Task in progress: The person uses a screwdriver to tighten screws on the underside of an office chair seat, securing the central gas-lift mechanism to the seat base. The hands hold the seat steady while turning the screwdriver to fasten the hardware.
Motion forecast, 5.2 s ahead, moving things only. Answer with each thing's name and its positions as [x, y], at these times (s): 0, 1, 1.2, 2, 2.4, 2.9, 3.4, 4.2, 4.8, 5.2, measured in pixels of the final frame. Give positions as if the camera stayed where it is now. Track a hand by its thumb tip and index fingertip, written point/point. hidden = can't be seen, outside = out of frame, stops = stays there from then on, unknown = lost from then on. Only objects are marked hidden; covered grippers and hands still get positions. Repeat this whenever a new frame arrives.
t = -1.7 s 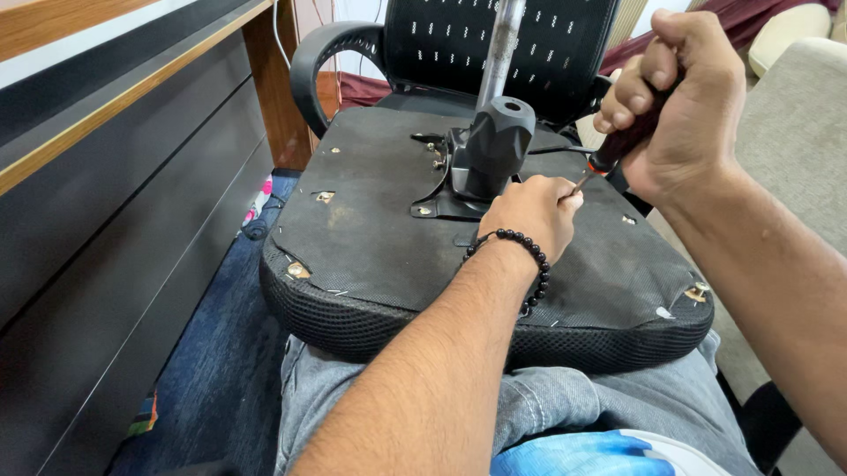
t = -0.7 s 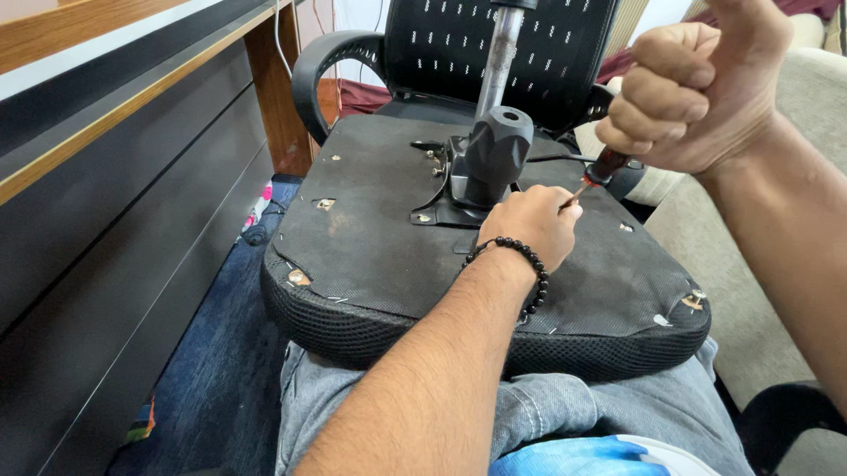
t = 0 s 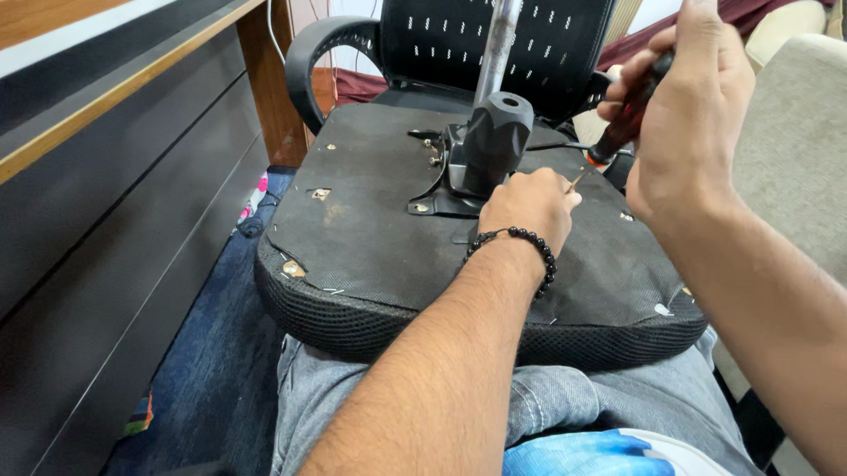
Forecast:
right hand: [703, 7]/[663, 50] [699, 5]/[690, 94] [691, 8]/[682, 83] [649, 18]/[663, 32] [672, 16]/[668, 69] [664, 32]/[663, 73] [661, 38]/[664, 79] outside/[658, 47] outside/[663, 16] outside/[692, 53]

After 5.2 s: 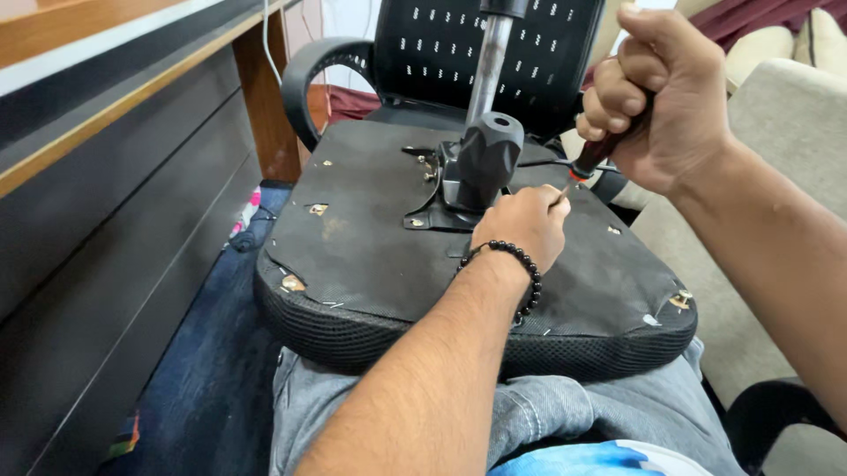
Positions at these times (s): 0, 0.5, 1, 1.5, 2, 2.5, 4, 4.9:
red and black screwdriver: [594, 153] [596, 155] [598, 169] [594, 152] [592, 147] [607, 153] [581, 134] [608, 147]
left hand: [565, 204]/[561, 202] [573, 211]/[559, 211] [568, 210]/[560, 214] [567, 202]/[557, 211] [571, 194]/[554, 203] [563, 212]/[561, 204] [572, 187]/[560, 190] [573, 206]/[558, 198]
right hand: [636, 10]/[671, 81] [627, 23]/[625, 48] outside/[713, 88] [638, 4]/[657, 78] [622, 80]/[647, 64] [655, 45]/[655, 81] [587, 52]/[593, 61] [610, 66]/[625, 105]

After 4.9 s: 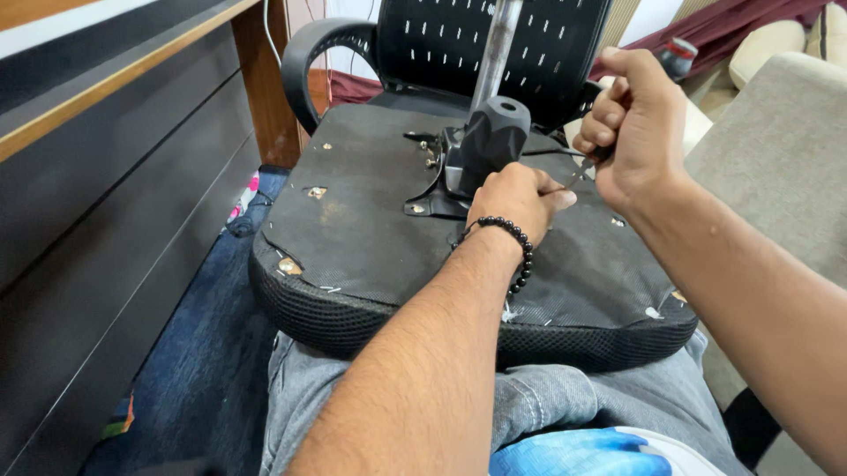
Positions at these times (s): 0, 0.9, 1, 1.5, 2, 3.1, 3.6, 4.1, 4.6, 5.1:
red and black screwdriver: [611, 139] [585, 137] [586, 139] [621, 147] [613, 141] [602, 143] [609, 145] [597, 131] [589, 131] [601, 137]
left hand: [572, 198]/[558, 190] [594, 170]/[564, 203] [591, 171]/[561, 205] [593, 196]/[571, 200] [579, 196]/[567, 201] [563, 196]/[559, 199] [560, 206]/[550, 207] [564, 201]/[558, 196] [559, 204]/[549, 198] [562, 196]/[549, 200]
right hand: [617, 55]/[630, 96] [581, 85]/[614, 82] [584, 83]/[604, 72] [605, 113]/[649, 93] [609, 129]/[600, 110] [586, 176]/[582, 150] [570, 184]/[546, 180] [576, 178]/[551, 179] [572, 180]/[551, 180] [571, 183]/[547, 183]

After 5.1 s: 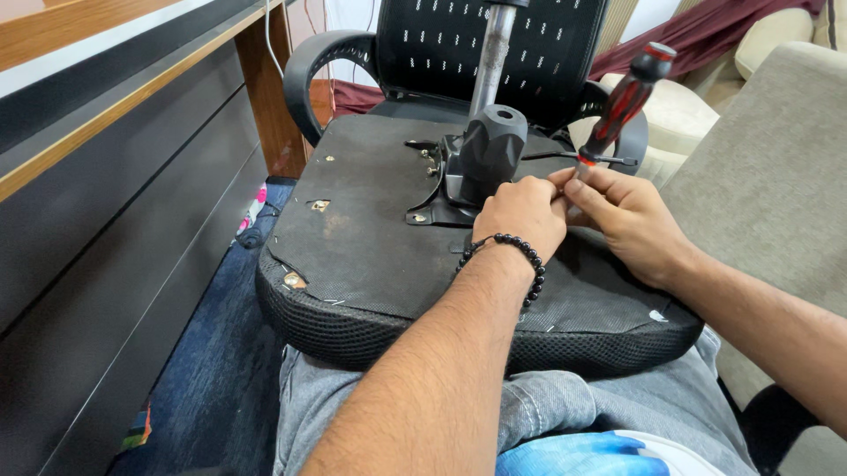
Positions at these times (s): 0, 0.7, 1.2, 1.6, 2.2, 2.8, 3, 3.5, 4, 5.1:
red and black screwdriver: [602, 136] [601, 134] [589, 129] [592, 132] [596, 137] [605, 139] [585, 128] [603, 141] [601, 133] [593, 138]
left hand: [566, 198]/[553, 201] [565, 203]/[554, 203] [558, 204]/[557, 203] [563, 203]/[557, 203] [559, 204]/[553, 207] [561, 205]/[553, 207] [558, 204]/[553, 211] [559, 217]/[549, 210] [540, 215]/[548, 206] [553, 214]/[553, 207]
right hand: [573, 184]/[550, 185] [569, 184]/[566, 188] [574, 180]/[549, 175] [567, 180]/[560, 186] [569, 188]/[565, 190] [571, 187]/[571, 190] [575, 182]/[555, 179] [574, 182]/[558, 182] [576, 179]/[571, 184] [569, 185]/[566, 177]

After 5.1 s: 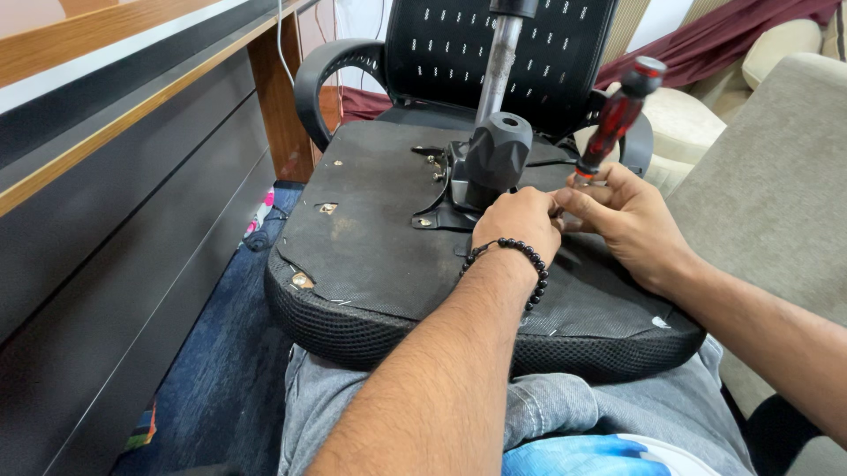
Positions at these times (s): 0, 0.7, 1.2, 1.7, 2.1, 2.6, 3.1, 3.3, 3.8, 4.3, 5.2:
red and black screwdriver: [597, 147] [580, 143] [587, 140] [590, 140] [603, 141] [592, 140] [605, 142] [598, 139] [605, 146] stops
right hand: [573, 193]/[569, 184] [574, 195]/[567, 188] [571, 194]/[558, 190] [574, 193]/[557, 195] [576, 190]/[568, 190] [572, 186]/[551, 189] stops

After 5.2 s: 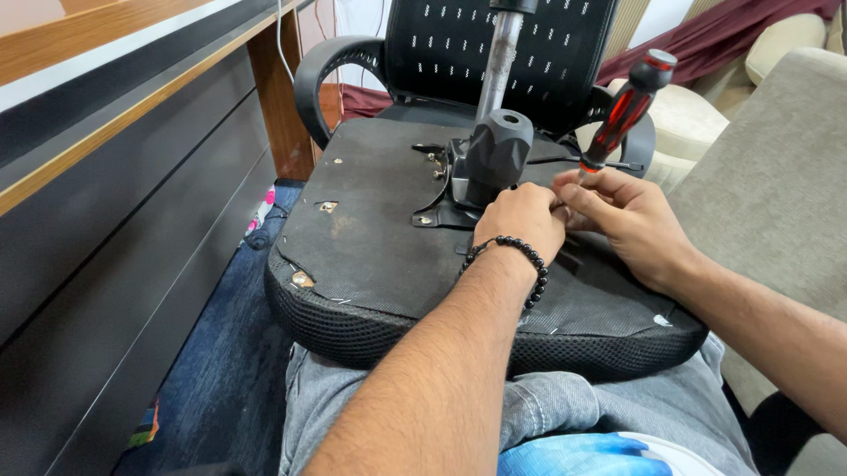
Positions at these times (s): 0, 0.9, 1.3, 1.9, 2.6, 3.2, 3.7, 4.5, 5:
red and black screwdriver: [603, 143] [602, 139] [598, 136] [603, 141] [602, 138] [591, 138] stops

